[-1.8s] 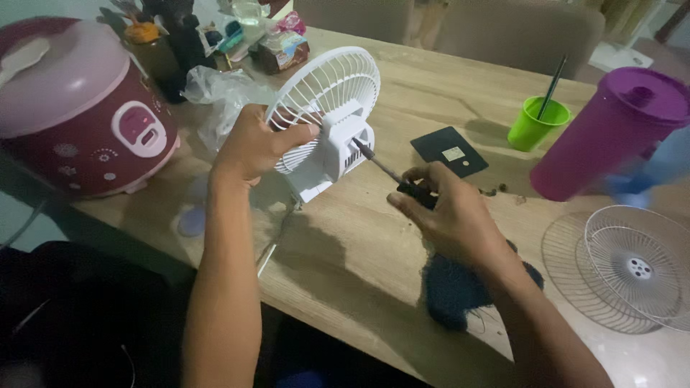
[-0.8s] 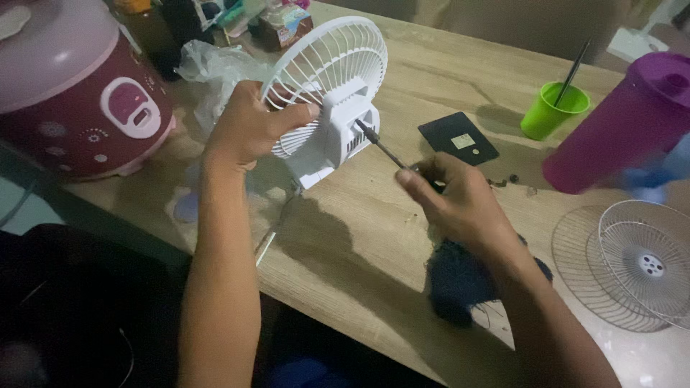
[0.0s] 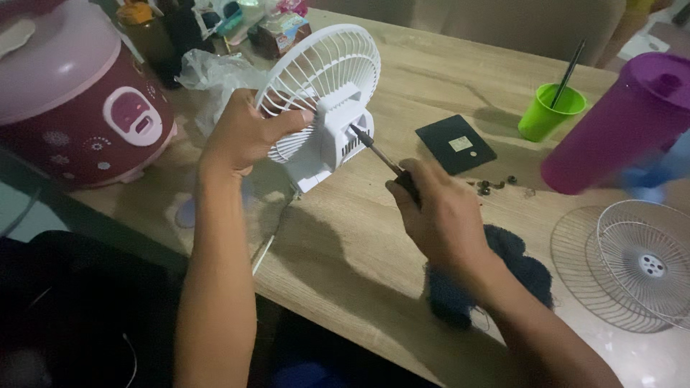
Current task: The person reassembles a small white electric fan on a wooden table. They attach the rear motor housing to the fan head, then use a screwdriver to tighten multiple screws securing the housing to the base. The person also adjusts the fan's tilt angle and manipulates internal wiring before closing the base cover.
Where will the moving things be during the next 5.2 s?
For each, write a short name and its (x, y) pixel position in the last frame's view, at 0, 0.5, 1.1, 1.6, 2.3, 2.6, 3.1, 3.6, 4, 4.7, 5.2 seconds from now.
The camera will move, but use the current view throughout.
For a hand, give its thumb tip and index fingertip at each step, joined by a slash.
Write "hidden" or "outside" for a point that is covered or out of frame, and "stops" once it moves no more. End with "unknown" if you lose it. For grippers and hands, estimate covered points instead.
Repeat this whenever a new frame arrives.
small white electric fan: (326, 110) (326, 114) (330, 114) (331, 115) (330, 111) (327, 117) (313, 106) (314, 128) (315, 124) (319, 126) (323, 135)
black-handled screwdriver: (399, 172) (395, 173) (396, 175) (395, 176) (392, 173) (394, 184) (407, 179) (404, 194) (409, 188) (378, 173) (392, 169)
left hand: (306, 119)/(309, 110) (309, 124)/(313, 109) (313, 123)/(317, 114) (313, 122)/(316, 111) (312, 121)/(316, 109) (308, 128)/(313, 109) (277, 95)/(274, 66) (264, 98)/(275, 93) (264, 123)/(274, 109) (314, 166)/(317, 144) (335, 172)/(325, 153)
right hand: (390, 187)/(403, 166) (397, 186)/(394, 182) (386, 185)/(389, 175) (385, 186)/(393, 166) (380, 183)/(380, 159) (383, 177)/(373, 187) (392, 172)/(392, 167) (392, 195)/(404, 190) (397, 191)/(409, 175) (355, 159)/(368, 155) (367, 161)/(385, 155)

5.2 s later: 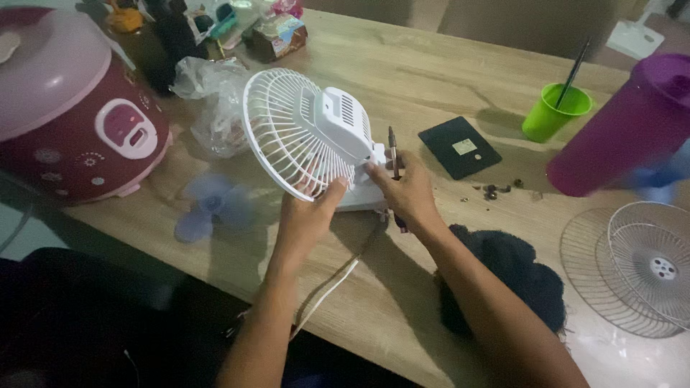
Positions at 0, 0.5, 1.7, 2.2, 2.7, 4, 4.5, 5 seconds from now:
small white electric fan: (326, 144) (324, 143) (331, 131) (333, 131) (331, 128) (329, 138) stops
black-handled screwdriver: (397, 177) (392, 184) (378, 176) (395, 184) (383, 194) (395, 197) (387, 187) (386, 191)
left hand: (340, 183)/(329, 163) (337, 180)/(316, 140) (357, 202)/(324, 137) (308, 157)/(299, 142) (316, 149)/(320, 141) (330, 159)/(320, 148) (329, 154)/(318, 143) (330, 157)/(316, 141)
right hand: (372, 170)/(389, 163) (361, 183)/(374, 171) (349, 175)/(360, 149) (382, 189)/(382, 180) (374, 210)/(373, 189) (381, 206)/(394, 183) (379, 203)/(393, 179) (377, 198)/(387, 192)

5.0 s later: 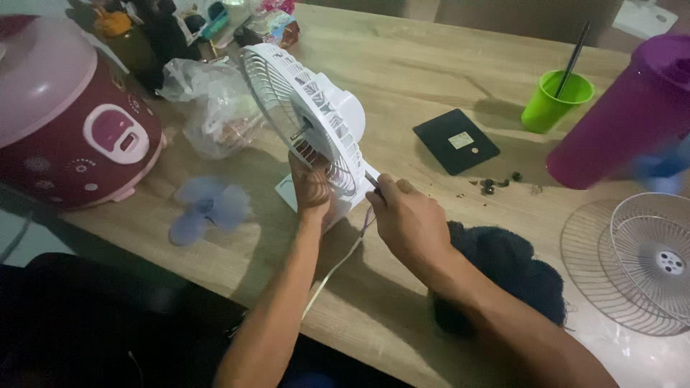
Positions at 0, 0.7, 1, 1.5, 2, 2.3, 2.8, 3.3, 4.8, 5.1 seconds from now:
small white electric fan: (323, 136) (323, 134) (324, 133) (325, 132) (316, 119) (316, 125) (317, 134) (317, 138) (345, 142) (338, 142)
black-handled screwdriver: (377, 188) (384, 188) (389, 186) (418, 184) (420, 190) (432, 219) (432, 219) (432, 219) hidden hidden
left hand: (325, 153)/(311, 137) (324, 153)/(314, 135) (325, 152)/(314, 140) (326, 142)/(314, 128) (313, 132)/(316, 127) (311, 126)/(318, 123) (313, 126)/(322, 126) (315, 131)/(326, 136) (343, 163)/(339, 166) (343, 161)/(335, 168)
right hand: (371, 194)/(381, 188) (367, 189)/(374, 182) (373, 192)/(383, 183) (414, 199)/(423, 185) (414, 195)/(423, 167) (418, 151)/(403, 162) (418, 164)/(405, 167) (417, 182)/(396, 176) (405, 166)/(406, 165) (400, 169)/(431, 136)

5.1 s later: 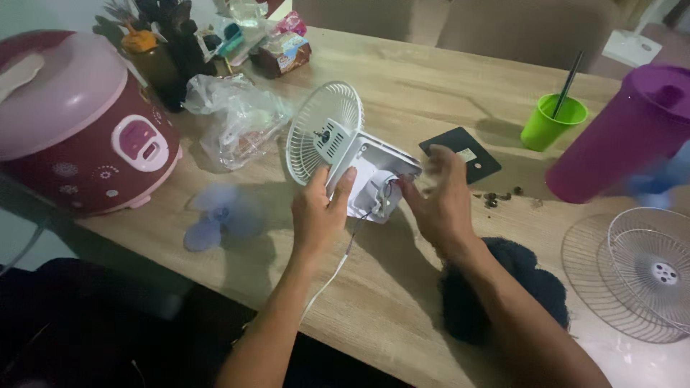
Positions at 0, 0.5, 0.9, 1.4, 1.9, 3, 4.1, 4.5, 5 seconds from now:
left hand: (352, 173)/(344, 180) (355, 175)/(348, 180) (356, 167)/(349, 173) (358, 173)/(354, 177) (360, 177)/(352, 184) (362, 178)/(355, 190) (348, 162)/(348, 166) (346, 163)/(344, 172) (333, 175)/(335, 177)
right hand: (404, 182)/(433, 152) (397, 187)/(402, 172) (399, 198)/(398, 187) (397, 193)/(398, 183) (396, 200)/(393, 190) (389, 198)/(387, 187) (361, 227)/(365, 203) (369, 219)/(361, 198) (361, 190)/(362, 167)

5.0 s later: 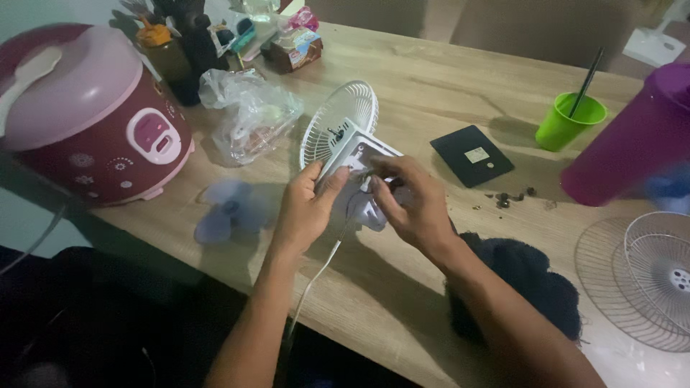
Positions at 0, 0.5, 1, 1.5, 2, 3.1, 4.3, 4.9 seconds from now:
small white electric fan: (354, 153) (354, 152) (356, 153) (355, 150) (358, 155) (359, 169) (366, 173) (365, 173)
left hand: (346, 168)/(347, 170) (355, 178)/(350, 184) (357, 178)/(352, 178) (357, 177)/(355, 174) (366, 187)/(359, 190) (362, 194)/(359, 184) (380, 197)/(376, 182) (376, 200)/(374, 192)
right hand: (374, 184)/(374, 162) (375, 172)/(389, 159) (382, 172)/(391, 163) (381, 183)/(383, 161) (386, 183)/(390, 174) (390, 194)/(396, 183) (398, 197)/(405, 174) (398, 204)/(402, 187)

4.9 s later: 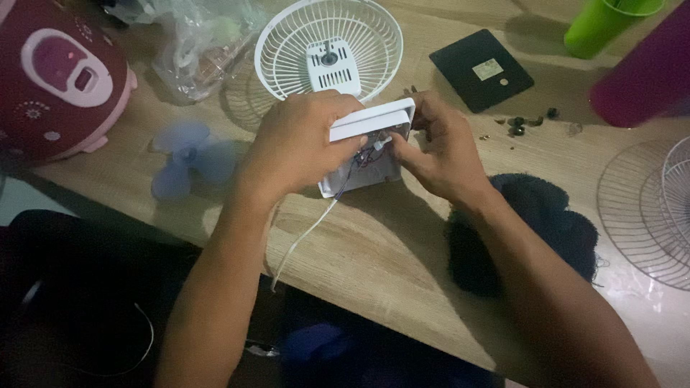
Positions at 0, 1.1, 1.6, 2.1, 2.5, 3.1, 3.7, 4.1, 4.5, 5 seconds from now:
left hand: (361, 137)/(358, 127) (355, 139)/(328, 106) (361, 141)/(333, 114) (358, 140)/(332, 115) (357, 141)/(332, 117) (362, 133)/(336, 118) (332, 143)/(284, 132) (355, 148)/(353, 130) (358, 143)/(346, 118) (361, 140)/(340, 117)

